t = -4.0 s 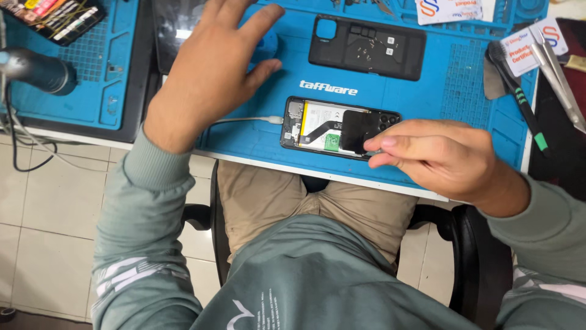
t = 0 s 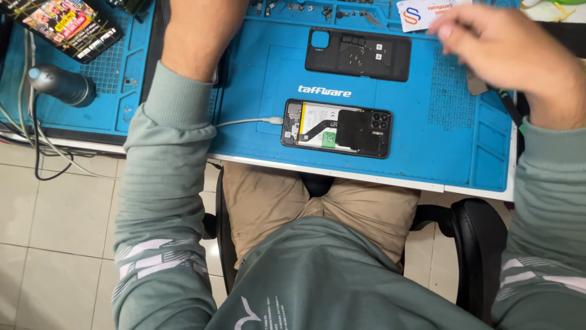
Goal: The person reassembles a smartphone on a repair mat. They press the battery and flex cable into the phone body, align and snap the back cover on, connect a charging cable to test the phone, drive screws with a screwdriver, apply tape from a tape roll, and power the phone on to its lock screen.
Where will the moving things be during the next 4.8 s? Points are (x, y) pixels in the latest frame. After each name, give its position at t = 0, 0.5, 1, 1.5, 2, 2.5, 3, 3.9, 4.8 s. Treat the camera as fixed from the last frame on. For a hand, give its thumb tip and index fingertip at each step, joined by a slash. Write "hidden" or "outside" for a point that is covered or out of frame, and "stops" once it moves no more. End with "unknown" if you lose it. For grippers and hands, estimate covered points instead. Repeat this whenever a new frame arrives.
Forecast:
blue solder wire spool: hidden hidden hidden (262, 51) (303, 128) (294, 126) (223, 84) (265, 106) (291, 106)
right hand: (435, 32)/(429, 25) (402, 77)/(399, 53) (253, 76)/(250, 44) (307, 114)/(301, 107) (324, 103)/(321, 89) (321, 81)/(322, 75) (304, 124)/(304, 129) (313, 81)/(319, 78) (295, 122)/(291, 57)

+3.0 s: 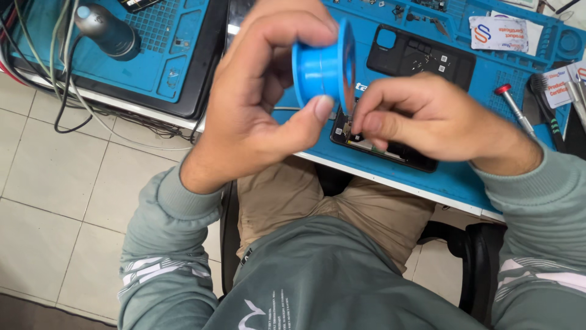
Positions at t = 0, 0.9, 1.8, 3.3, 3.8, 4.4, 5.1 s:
black smartphone with open back: (383, 147) (383, 147) (383, 147) (383, 147) (401, 136) (430, 92) (379, 81)
blue solder wire spool: (324, 68) (344, 99) (376, 105) hidden hidden hidden hidden
red-capped silver screwdriver: (516, 112) (516, 112) (516, 112) (516, 112) (516, 112) (539, 114) (535, 111)
white charging cable: (286, 108) (286, 108) (286, 108) (286, 108) (286, 108) (323, 143) (299, 192)
left hand: (332, 111)/(320, 53) (346, 119)/(348, 73) (337, 99)/(369, 77) (400, 99)/(432, 34) (367, 157)/(410, 100) (379, 112)/(399, 78) (327, 54)/(387, 67)
right hand: (368, 125)/(361, 129) (389, 82)/(393, 80) (375, 122)/(390, 52) outside (534, 109)/(546, 82) (502, 118)/(509, 102) (500, 104)/(509, 94)

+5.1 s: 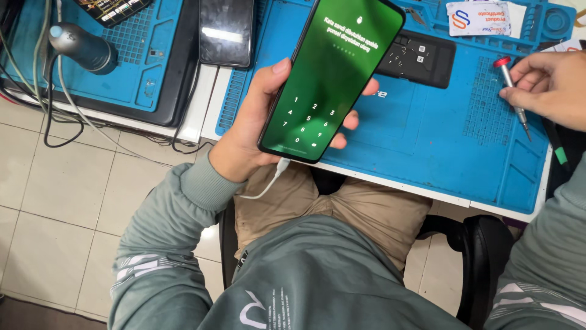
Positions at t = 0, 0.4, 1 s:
black smartphone with open back: (331, 78) (331, 76) (314, 69)
red-capped silver screwdriver: (514, 96) (521, 96) (528, 87)
white charging cable: (262, 193) (271, 192) (286, 188)
left hand: (286, 54)/(354, 62) (284, 51)/(355, 60) (270, 47)/(346, 38)
right hand: (491, 90)/(500, 80) (491, 86)/(499, 78) (504, 58)/(526, 41)

